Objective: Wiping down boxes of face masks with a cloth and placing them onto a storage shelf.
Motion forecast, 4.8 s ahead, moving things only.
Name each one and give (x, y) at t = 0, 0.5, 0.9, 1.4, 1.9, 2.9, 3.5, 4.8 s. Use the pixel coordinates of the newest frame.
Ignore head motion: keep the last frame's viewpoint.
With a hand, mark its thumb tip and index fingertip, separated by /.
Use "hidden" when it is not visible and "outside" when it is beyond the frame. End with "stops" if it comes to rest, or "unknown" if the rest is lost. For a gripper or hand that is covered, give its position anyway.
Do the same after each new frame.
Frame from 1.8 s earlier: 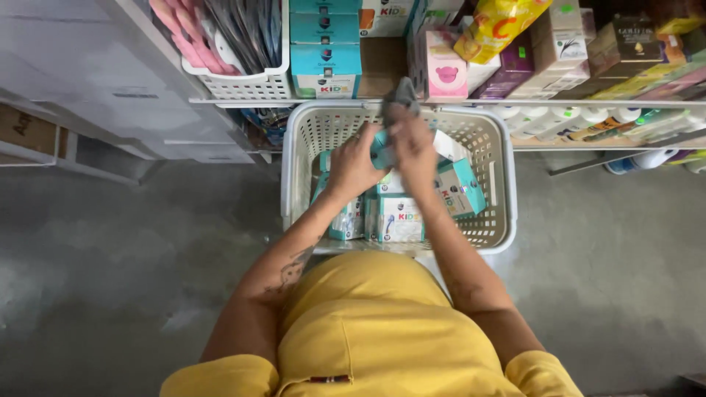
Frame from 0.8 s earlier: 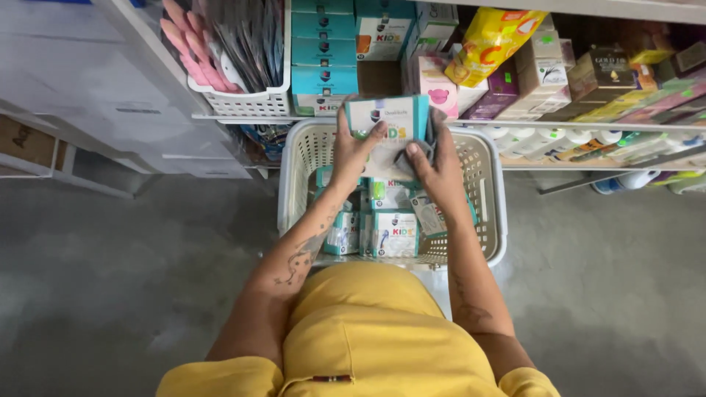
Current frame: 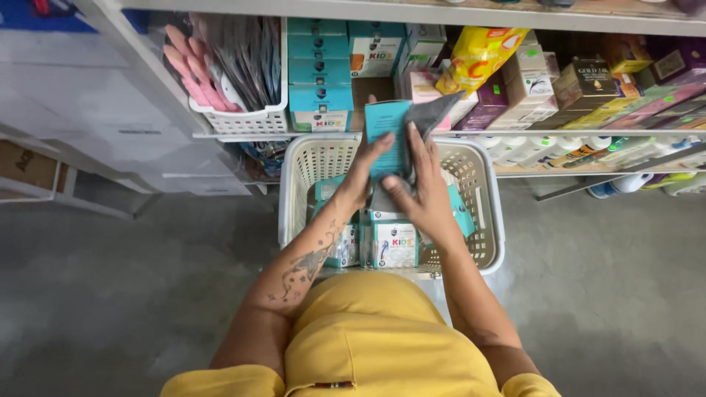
grey cleaning cloth: (417, 138) (427, 115) (412, 134) (431, 108) (447, 140) (415, 140) (422, 173) (443, 166)
teal KIDS mask box with green mask picture: (389, 141) (382, 162) (385, 163) (386, 131) (383, 127) (398, 184) (403, 146) (410, 139)
left hand: (395, 132)/(378, 104) (376, 142)/(393, 146) (383, 139)/(401, 134) (384, 108)/(399, 108) (351, 105)/(391, 112) (407, 187)/(398, 123) (390, 134)/(379, 99) (381, 122)/(389, 119)
right hand: (387, 172)/(414, 117) (414, 136)/(416, 112) (415, 126)/(414, 103) (424, 131)/(417, 107) (447, 143)/(458, 128) (434, 131)/(431, 150) (425, 134)/(439, 118) (425, 131)/(440, 111)

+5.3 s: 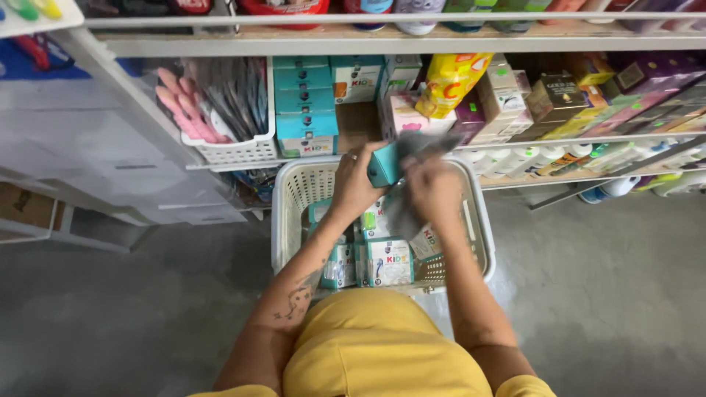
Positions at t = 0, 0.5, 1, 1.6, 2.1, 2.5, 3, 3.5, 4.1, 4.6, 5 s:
grey cleaning cloth: (415, 165) (396, 168) (385, 179) (381, 168) (407, 176) (424, 197) (424, 162) (420, 167) (403, 183) (414, 192) (416, 166)
teal KIDS mask box with green mask picture: (388, 165) (378, 168) (385, 149) (380, 146) (370, 166) (356, 161) (376, 161) (386, 142) (387, 179) (380, 167) (371, 164)
left hand: (395, 185)/(382, 144) (391, 184)/(375, 146) (369, 140)/(353, 140) (361, 135)/(347, 137) (346, 134)/(349, 138) (319, 135)/(331, 136) (340, 135)/(361, 142) (366, 131)/(362, 138) (398, 194)/(388, 161) (368, 193)/(377, 157) (361, 196)/(373, 166)
right hand: (408, 165)/(420, 183) (395, 170)/(409, 187) (376, 191)/(383, 196) (375, 187)/(382, 193) (408, 172)/(414, 179) (417, 172)/(424, 184) (430, 152)/(418, 159) (418, 181)/(437, 161) (401, 160)/(408, 147) (408, 191)/(406, 152) (406, 189)/(401, 153)

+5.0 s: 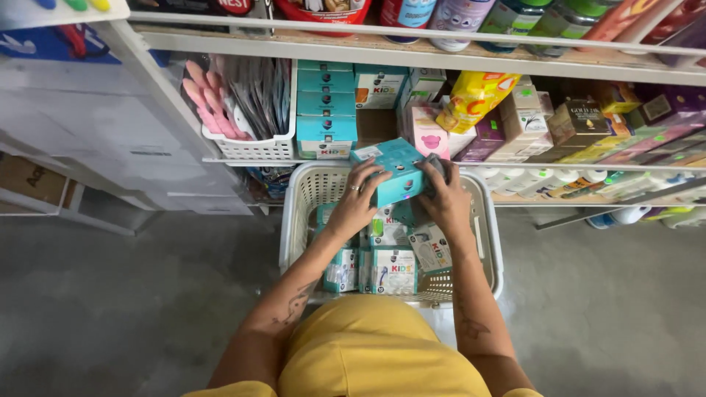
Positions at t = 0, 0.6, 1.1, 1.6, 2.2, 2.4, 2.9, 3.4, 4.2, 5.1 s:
grey cleaning cloth: (434, 176) (432, 183) (413, 187) (398, 183) (389, 181) (386, 172) (384, 148) (380, 133) (392, 251) (432, 188)
teal KIDS mask box with green mask picture: (389, 171) (393, 170) (389, 157) (395, 138) (389, 127) (387, 118) (386, 92) (384, 85) hidden (388, 93)
teal KIDS mask box with blue mask picture: (394, 270) (394, 270) (394, 270) (394, 270) (394, 270) (394, 270) (394, 270) (394, 270) (383, 264) (382, 197)
left hand: (376, 202)/(392, 173) (375, 197)/(386, 167) (343, 159)/(347, 132) (368, 155)/(371, 127) (381, 148)/(377, 149) (379, 138)/(377, 141) (375, 94)/(372, 115) (370, 91)/(373, 112) (383, 253)/(377, 238) (384, 216)/(367, 167)
right hand: (421, 198)/(420, 162) (415, 201)/(420, 169) (407, 187)/(412, 151) (390, 177)/(402, 161) (389, 154)/(396, 145) (384, 147)/(388, 141) (381, 127)/(388, 118) (377, 111)/(386, 99) (386, 264)/(379, 235) (426, 180)/(437, 165)

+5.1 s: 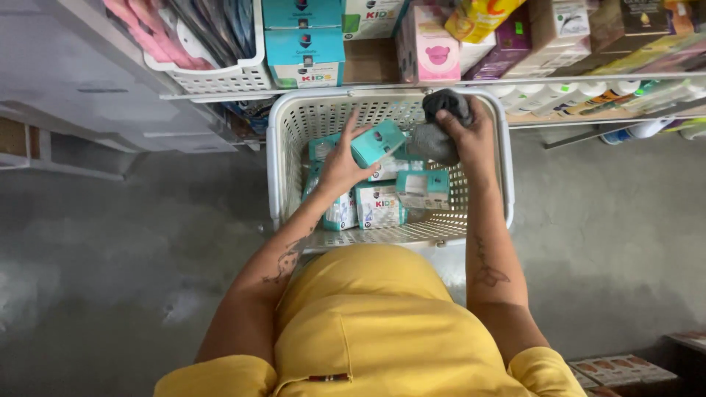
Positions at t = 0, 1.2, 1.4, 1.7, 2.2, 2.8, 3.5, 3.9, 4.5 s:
grey cleaning cloth: (438, 130) (414, 156) (404, 141) (417, 109) (478, 128) (475, 136) (460, 104) (430, 105) (428, 153)
teal KIDS mask box with blue mask picture: (377, 144) (382, 139) (381, 136) (381, 106) (432, 130) (442, 150) (414, 137) (400, 145) (395, 121)
left hand: (381, 169)/(357, 110) (376, 113)/(351, 94) (378, 100)/(357, 94) (366, 90)/(346, 89) (404, 101)/(423, 115) (440, 111)/(417, 103) (438, 156)/(418, 55) (423, 134)/(390, 44) (353, 80)/(377, 52)
right hand: (431, 121)/(445, 100) (404, 118)/(419, 93) (404, 117)/(422, 86) (406, 140)/(403, 116) (505, 128)/(501, 95) (490, 113)/(487, 90) (493, 102)/(479, 98) (442, 113)/(441, 79) (428, 104)/(434, 83)

